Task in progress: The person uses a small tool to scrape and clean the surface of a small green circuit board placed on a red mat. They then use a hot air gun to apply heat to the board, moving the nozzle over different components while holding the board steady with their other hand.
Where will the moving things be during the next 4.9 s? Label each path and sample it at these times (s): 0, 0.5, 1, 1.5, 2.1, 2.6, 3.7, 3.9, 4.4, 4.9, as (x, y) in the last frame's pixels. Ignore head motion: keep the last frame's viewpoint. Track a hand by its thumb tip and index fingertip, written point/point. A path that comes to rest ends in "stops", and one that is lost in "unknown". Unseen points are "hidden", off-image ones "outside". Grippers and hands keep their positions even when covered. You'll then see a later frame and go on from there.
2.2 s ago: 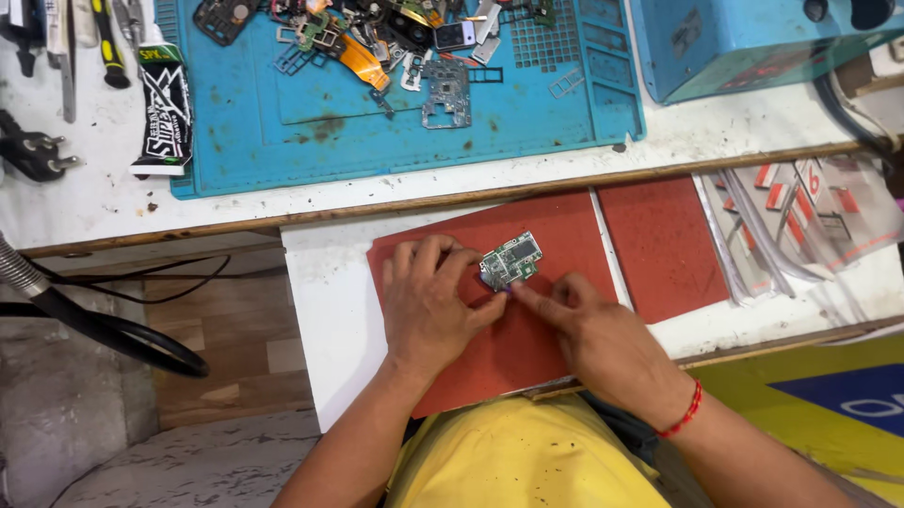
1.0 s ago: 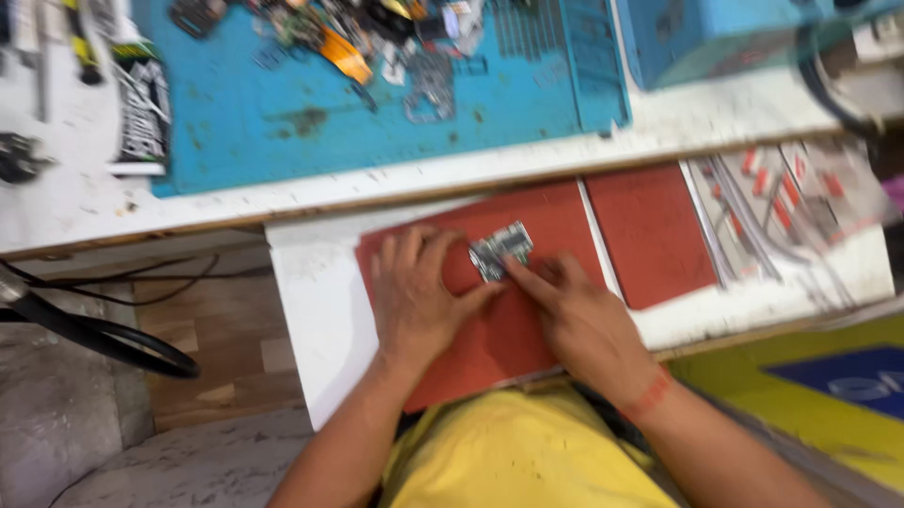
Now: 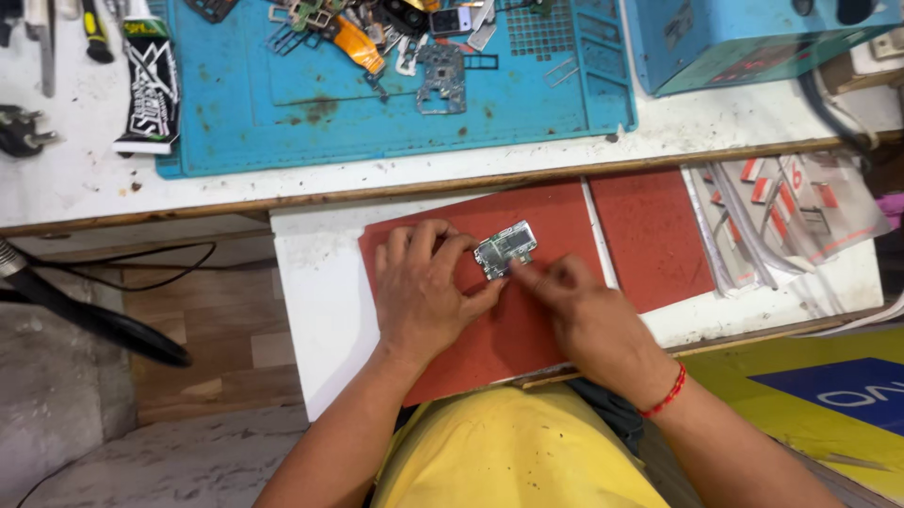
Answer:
purple and teal toothbrush: (510, 265) (497, 270) (506, 266) (520, 236) (518, 247) (536, 239) (520, 247) (506, 266) (513, 246) (511, 252)
right hand: (561, 308)/(514, 262) (553, 313)/(504, 274) (556, 307)/(510, 267) (562, 276)/(527, 240) (565, 291)/(523, 250) (576, 281)/(544, 238) (574, 279)/(523, 245) (566, 288)/(512, 264) (560, 279)/(520, 243) (562, 287)/(518, 253)

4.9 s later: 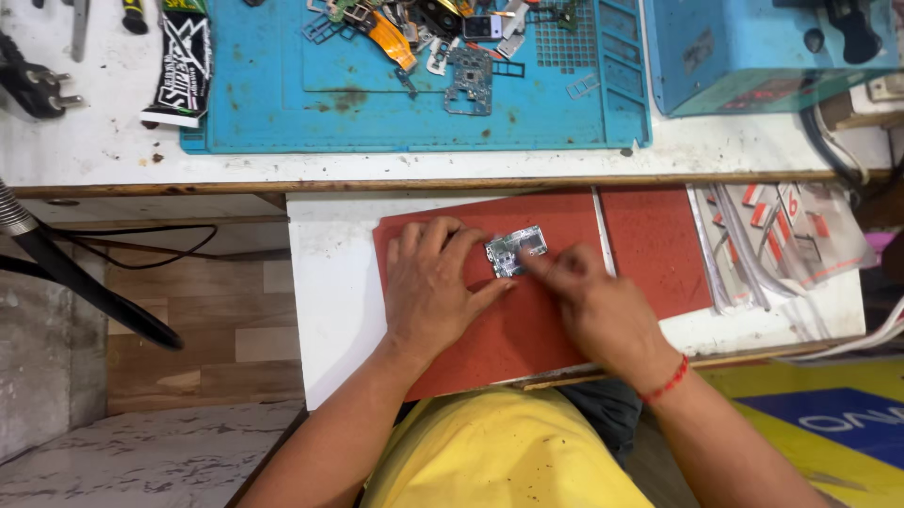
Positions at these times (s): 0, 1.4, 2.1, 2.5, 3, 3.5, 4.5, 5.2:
purple and teal toothbrush: (518, 254) (511, 272) (530, 265) (532, 250) (533, 244) (534, 255) (502, 273) (504, 266)
left hand: (508, 287)/(485, 236) (502, 287)/(484, 243) (501, 287)/(474, 253) (499, 285)/(474, 253) (498, 289)/(474, 253) (496, 283)/(476, 246) (491, 284)/(473, 227) (492, 284)/(475, 238)
right hand: (566, 292)/(525, 255) (559, 311)/(516, 273) (575, 318)/(531, 264) (567, 292)/(538, 248) (566, 288)/(538, 244) (577, 310)/(543, 254) (555, 311)/(509, 271) (551, 315)/(511, 270)

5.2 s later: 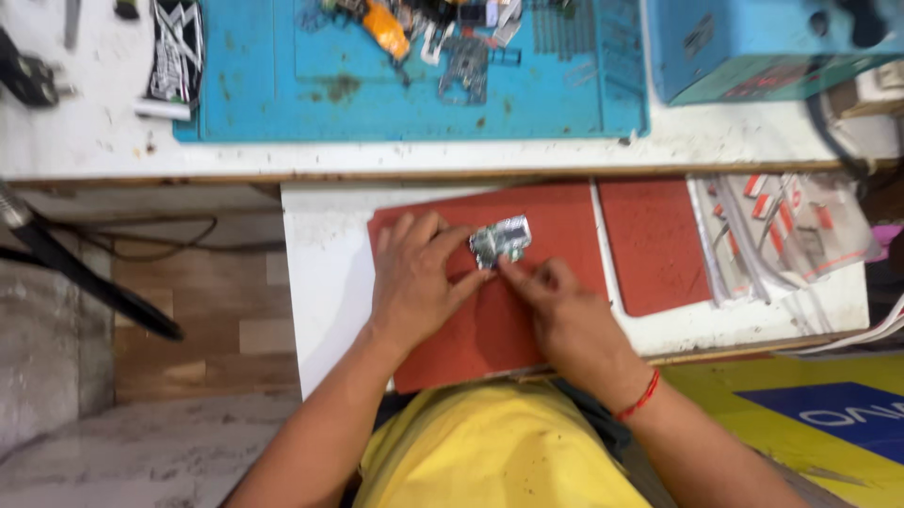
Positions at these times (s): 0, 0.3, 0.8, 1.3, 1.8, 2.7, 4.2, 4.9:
small green circuit board: (500, 241) (490, 243) (490, 242) (488, 249) (516, 251) (516, 251) (486, 258) (492, 286)
purple and teal toothbrush: (499, 258) (492, 261) (497, 254) (516, 246) (636, 221) (631, 246) stops
black hot air gun with hose: (8, 209) (8, 209) (8, 209) (8, 209) outside (409, 287) (361, 261) (377, 288)
left hand: (486, 277)/(469, 230) (484, 277)/(460, 231) (485, 273)/(462, 231) (486, 276)/(462, 227) (38, 33)/outside (427, 302)/(447, 267) (390, 240)/(399, 232) (396, 249)/(405, 242)
right hand: (546, 308)/(505, 262) (538, 306)/(496, 262) (540, 294)/(499, 252) (554, 297)/(523, 255) (652, 249)/(655, 226) (490, 271)/(484, 230) (522, 249)/(514, 211) (520, 250)/(510, 216)

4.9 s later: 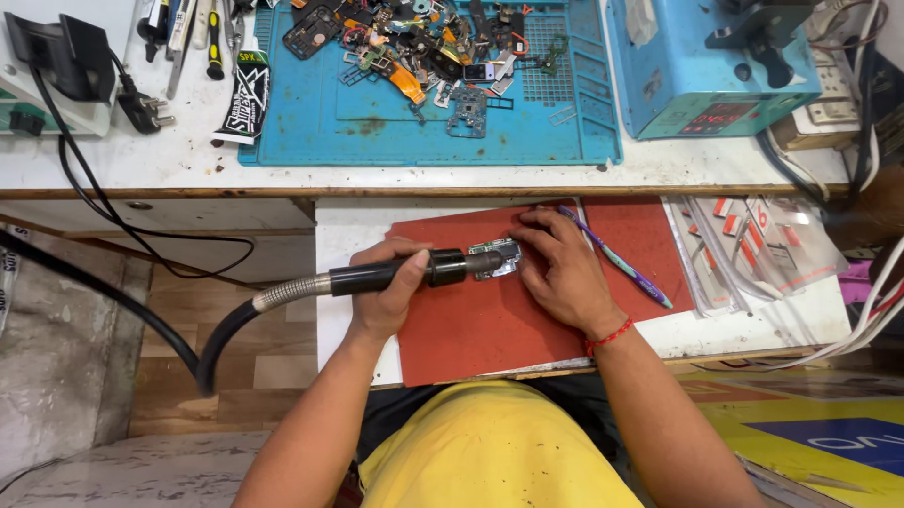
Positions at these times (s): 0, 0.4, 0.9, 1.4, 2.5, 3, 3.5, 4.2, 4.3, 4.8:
small green circuit board: (494, 258) (508, 257) (506, 244) (493, 225) (500, 217) (499, 216) (502, 221) (499, 207) stops
black hot air gun with hose: (401, 274) (405, 274) (394, 269) (388, 258) (394, 268) (387, 267) (385, 265) (386, 265) (398, 278) (389, 263)

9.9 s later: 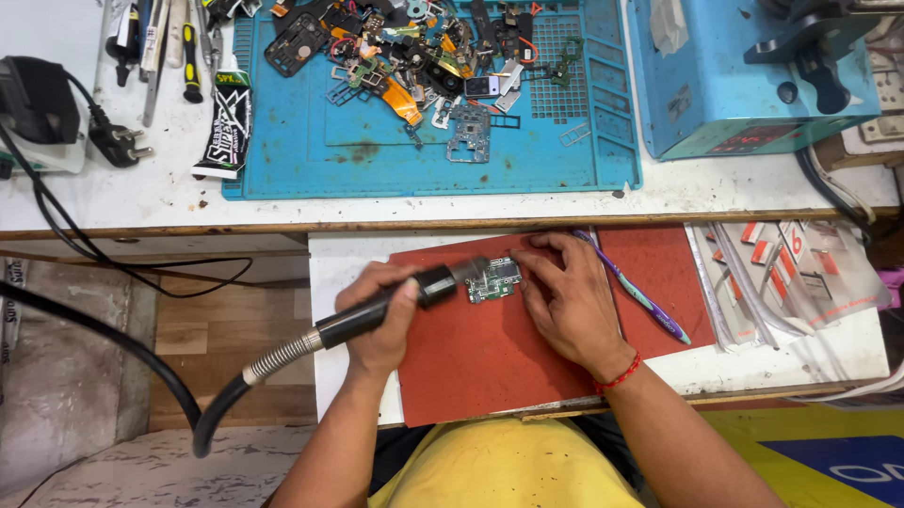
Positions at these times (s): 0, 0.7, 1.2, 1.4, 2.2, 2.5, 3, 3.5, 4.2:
black hot air gun with hose: (386, 308) (391, 317) (394, 317) (395, 318) (390, 312) (398, 321) (386, 307) (383, 307) (394, 320)

